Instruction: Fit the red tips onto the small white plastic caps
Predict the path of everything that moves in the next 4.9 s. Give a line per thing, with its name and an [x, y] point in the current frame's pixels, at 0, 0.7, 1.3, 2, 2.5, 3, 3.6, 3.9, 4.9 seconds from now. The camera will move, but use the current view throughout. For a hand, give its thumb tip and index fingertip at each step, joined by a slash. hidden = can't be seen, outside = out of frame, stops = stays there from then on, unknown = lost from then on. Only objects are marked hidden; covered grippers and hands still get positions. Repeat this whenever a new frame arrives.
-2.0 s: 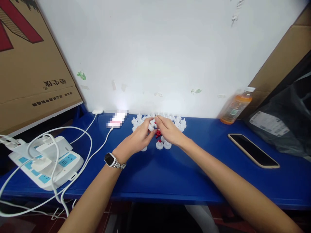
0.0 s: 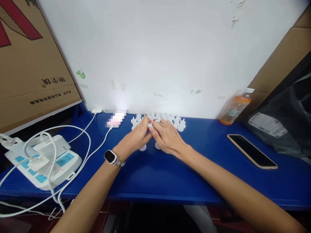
small white plastic cap: [151, 126] [154, 128] [154, 128] [141, 120] [156, 130] [154, 129] [154, 128] [149, 130] [151, 145]
small red tip: [154, 121] [157, 132] [156, 129] hidden hidden hidden hidden hidden [151, 141]
left hand: [153, 130]/[151, 127] [153, 132]/[151, 132] [156, 134]/[153, 133] [148, 120]/[147, 128] [161, 134]/[160, 130] [159, 133]/[158, 128] [158, 133]/[158, 122] [156, 133]/[157, 123] [147, 126]/[149, 128]
right hand: [149, 129]/[152, 134] [149, 130]/[154, 131] [151, 129]/[155, 132] [168, 114]/[169, 125] [162, 119]/[165, 132] [159, 121]/[159, 132] [157, 122]/[159, 131] [151, 130]/[154, 133] [159, 131]/[159, 134]

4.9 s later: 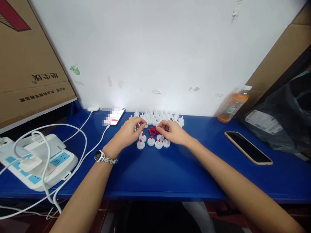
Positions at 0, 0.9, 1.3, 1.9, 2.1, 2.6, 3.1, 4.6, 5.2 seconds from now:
small white plastic cap: hidden hidden hidden hidden hidden hidden [137, 122] [148, 126] [148, 124]
left hand: [147, 124]/[148, 126] [148, 125]/[149, 123] [149, 126]/[149, 123] [153, 129]/[153, 123] [154, 129]/[155, 123] [143, 121]/[142, 113] [135, 120]/[138, 119] [152, 129]/[149, 129] [151, 127]/[148, 127]
right hand: [159, 129]/[158, 132] [153, 126]/[151, 127] [155, 138]/[154, 139] [154, 121]/[155, 123] [153, 120]/[155, 123] [148, 122]/[150, 124] [140, 126]/[140, 124] [155, 133]/[154, 135] [154, 125]/[155, 126]

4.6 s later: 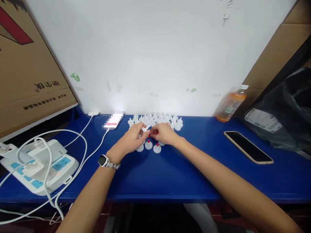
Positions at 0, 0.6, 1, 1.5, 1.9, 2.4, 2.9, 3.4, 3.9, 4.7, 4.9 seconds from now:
small white plastic cap: [145, 129] [145, 127] [149, 128] [149, 129] [148, 140] [148, 140] [148, 140] [148, 140] hidden hidden hidden
left hand: [149, 132]/[147, 132] [148, 129]/[146, 129] [152, 131]/[151, 130] [153, 132]/[153, 131] [144, 126]/[146, 127] [143, 132]/[146, 132] [142, 131]/[144, 133] [147, 129]/[147, 123] [147, 130]/[147, 128] [149, 129]/[148, 127] [152, 131]/[150, 132]
right hand: [153, 136]/[152, 137] [151, 127]/[152, 129] [151, 122]/[152, 123] [151, 124]/[156, 126] [153, 132]/[156, 132] [152, 130]/[153, 130] [147, 122]/[146, 120] [145, 122]/[146, 124] [157, 138]/[157, 138] [152, 125]/[151, 124] [152, 121]/[154, 123]

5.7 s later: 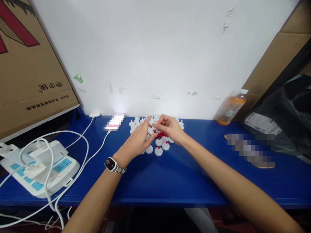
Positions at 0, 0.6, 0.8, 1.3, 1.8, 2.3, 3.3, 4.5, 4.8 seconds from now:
small white plastic cap: hidden hidden [155, 125] [149, 129] [148, 130] [151, 129] hidden hidden hidden
small white plastic cap: hidden hidden hidden hidden hidden hidden [159, 120] [149, 129] [148, 129]
left hand: [156, 135]/[151, 117] [148, 132]/[148, 127] [148, 132]/[149, 128] [151, 133]/[151, 127] [151, 134]/[150, 129] [152, 132]/[154, 126] [150, 129]/[148, 119] [155, 133]/[155, 125] [151, 132]/[150, 127]
right hand: [154, 124]/[159, 125] [150, 122]/[152, 122] [156, 123]/[156, 123] [154, 127]/[155, 129] [157, 135]/[158, 137] [157, 124]/[155, 126] [159, 118]/[160, 119] [154, 125]/[154, 126] [157, 135]/[160, 137]

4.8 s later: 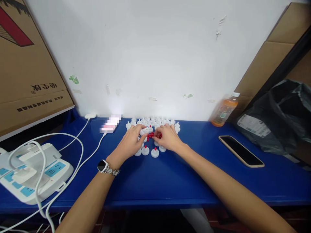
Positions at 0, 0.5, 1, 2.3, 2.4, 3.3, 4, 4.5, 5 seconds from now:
small white plastic cap: hidden hidden hidden hidden hidden [155, 125] [145, 132] [145, 133] [151, 132]
left hand: [147, 134]/[147, 129] [148, 135]/[148, 131] [148, 137]/[150, 131] [148, 135]/[141, 115] [149, 135]/[144, 116] [153, 135]/[152, 125] [149, 135]/[149, 131] [149, 135]/[148, 132] [154, 136]/[154, 131]
right hand: [154, 137]/[156, 138] [155, 138]/[155, 140] [155, 138]/[155, 140] [157, 125]/[156, 127] [155, 127]/[154, 128] [158, 123]/[157, 124] [156, 138]/[156, 138] [155, 136]/[155, 138] [153, 124]/[154, 126]

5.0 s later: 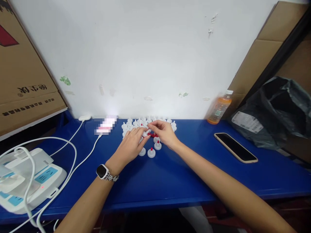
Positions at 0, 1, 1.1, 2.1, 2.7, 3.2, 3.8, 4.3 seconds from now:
small white plastic cap: hidden hidden hidden [157, 123] [144, 131] [144, 132] [147, 131] [147, 132]
left hand: [149, 137]/[149, 131] [147, 132]/[146, 126] [148, 133]/[147, 128] [150, 134]/[150, 127] [146, 134]/[146, 130] [147, 136]/[147, 132] [149, 135]/[151, 128] [151, 136]/[153, 126]
right hand: [148, 125]/[149, 126] [156, 121]/[156, 122] [156, 123]/[156, 123] [159, 121]/[159, 122] [159, 136]/[159, 138] [156, 136]/[156, 137] [149, 125]/[152, 128] [149, 128]/[154, 129]

